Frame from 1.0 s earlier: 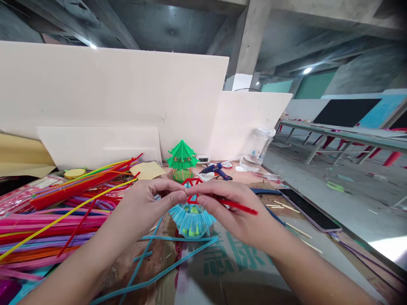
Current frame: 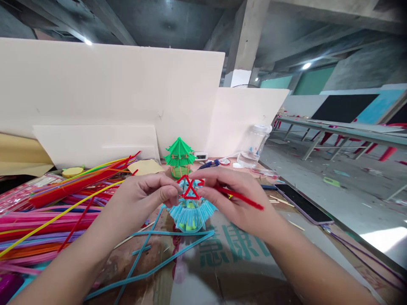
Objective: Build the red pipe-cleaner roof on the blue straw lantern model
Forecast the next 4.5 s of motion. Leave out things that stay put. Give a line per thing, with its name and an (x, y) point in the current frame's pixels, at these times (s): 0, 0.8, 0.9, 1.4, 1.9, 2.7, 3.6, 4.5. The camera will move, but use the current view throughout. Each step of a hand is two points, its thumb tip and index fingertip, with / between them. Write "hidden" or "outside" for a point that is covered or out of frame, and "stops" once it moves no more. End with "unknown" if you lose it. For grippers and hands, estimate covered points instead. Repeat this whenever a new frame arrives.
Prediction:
short red pipe cleaner: (234, 194) (230, 207) (238, 217) (236, 202) (225, 157) (175, 164) (164, 171) (172, 172)
blue hot glue gun: (212, 164) (212, 164) (212, 164) (212, 164) (212, 164) (209, 164) (217, 162) (223, 172)
left hand: (179, 189)/(177, 199) (191, 198)/(195, 196) (189, 196)/(189, 202) (171, 195)/(164, 214) (159, 172)/(162, 176) (154, 167)/(158, 166) (171, 181)/(171, 183) (180, 180)/(180, 188)
right hand: (199, 191)/(188, 178) (197, 196)/(193, 196) (195, 203)/(192, 199) (197, 195)/(188, 184) (220, 163)/(209, 162) (214, 168)/(215, 175) (215, 166)/(216, 167) (216, 182)/(211, 181)

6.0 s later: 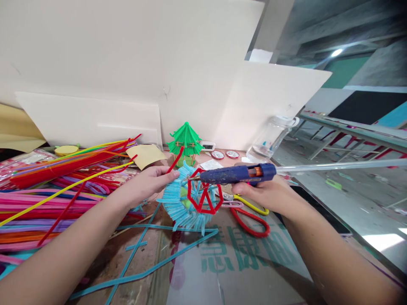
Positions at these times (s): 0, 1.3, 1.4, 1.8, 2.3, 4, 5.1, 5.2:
short red pipe cleaner: (176, 161) (169, 159) (170, 159) (169, 159) (170, 159) hidden (189, 174) (191, 166)
blue hot glue gun: (238, 175) (247, 172) (244, 174) (242, 174) (242, 174) (225, 158) (222, 162) (222, 162)
right hand: (227, 186)/(229, 188) (238, 187)/(229, 179) (236, 187)/(227, 178) (233, 188)/(224, 178) (233, 186)/(224, 176) (225, 162)/(228, 164) (204, 181)/(202, 179) (211, 174)/(209, 173)

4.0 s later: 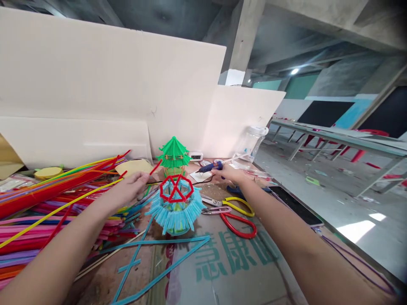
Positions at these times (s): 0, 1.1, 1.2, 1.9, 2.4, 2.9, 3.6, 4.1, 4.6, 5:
blue lantern model with red roof frame: (177, 206) (177, 206) (177, 206) (181, 206) (185, 210) (185, 211) (185, 210) (182, 212) stops
short red pipe cleaner: hidden (177, 185) (178, 177) (182, 182) (188, 188) (188, 189) (188, 194) stops
right hand: (212, 171)/(215, 172) (190, 190)/(189, 189) (196, 183)/(194, 183) (198, 184)/(197, 185) (202, 189)/(201, 190) (201, 191)/(198, 192) (202, 198)/(193, 200) stops

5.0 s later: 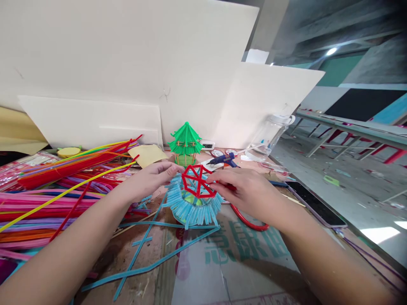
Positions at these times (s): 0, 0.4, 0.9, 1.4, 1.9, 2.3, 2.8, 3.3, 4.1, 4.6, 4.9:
left hand: (182, 168)/(186, 173) (148, 144)/(144, 159) (169, 162)/(172, 162) (170, 169)/(177, 168) (170, 167)/(178, 167) (173, 170)/(177, 173) (170, 163)/(171, 159) (166, 158)/(164, 163) unknown

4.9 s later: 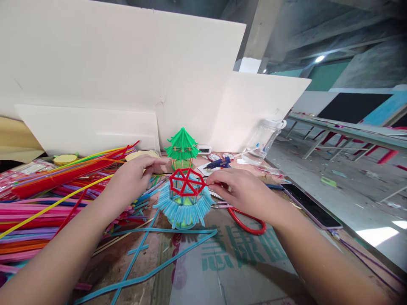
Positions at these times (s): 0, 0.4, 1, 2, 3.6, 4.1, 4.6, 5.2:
blue lantern model with red roof frame: (184, 199) (184, 200) (185, 200) (184, 200) (186, 199) (190, 203) stops
short red pipe cleaner: (189, 181) (189, 181) (189, 181) (189, 182) (196, 183) (201, 183) (201, 174) (200, 171)
blue hot glue gun: (218, 164) (218, 164) (218, 164) (218, 164) (227, 160) (255, 147) (260, 169) (242, 180)
left hand: (162, 166)/(167, 164) (174, 171)/(170, 178) (175, 175)/(173, 184) (175, 177)/(171, 183) (185, 199)/(181, 161) (203, 185)/(200, 175) (204, 174)/(200, 182) (203, 171)/(200, 176)
right hand: (214, 187)/(207, 188) (212, 186)/(207, 187) (213, 186)/(207, 187) (215, 187)/(208, 188) (225, 167)/(226, 166) (243, 159)/(238, 160) (254, 179)/(248, 183) (234, 190)/(231, 190)

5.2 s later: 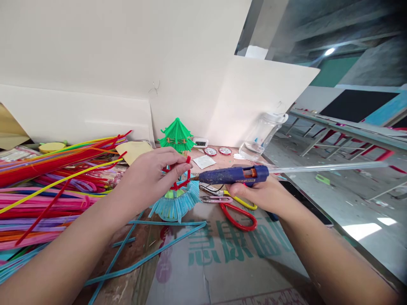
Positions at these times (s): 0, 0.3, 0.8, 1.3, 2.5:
short red pipe cleaner: (188, 164) (187, 164) (187, 164) (188, 164) (184, 176)
blue hot glue gun: (234, 175) (232, 175) (231, 175) (232, 174) (239, 152)
left hand: (191, 164)/(189, 169) (191, 165)/(189, 170) (191, 166)/(189, 170) (191, 167)/(189, 170) (169, 150)/(171, 146)
right hand: (225, 185)/(222, 186) (222, 186)/(216, 180) (222, 186)/(216, 182) (222, 185)/(216, 180) (233, 156)/(231, 169)

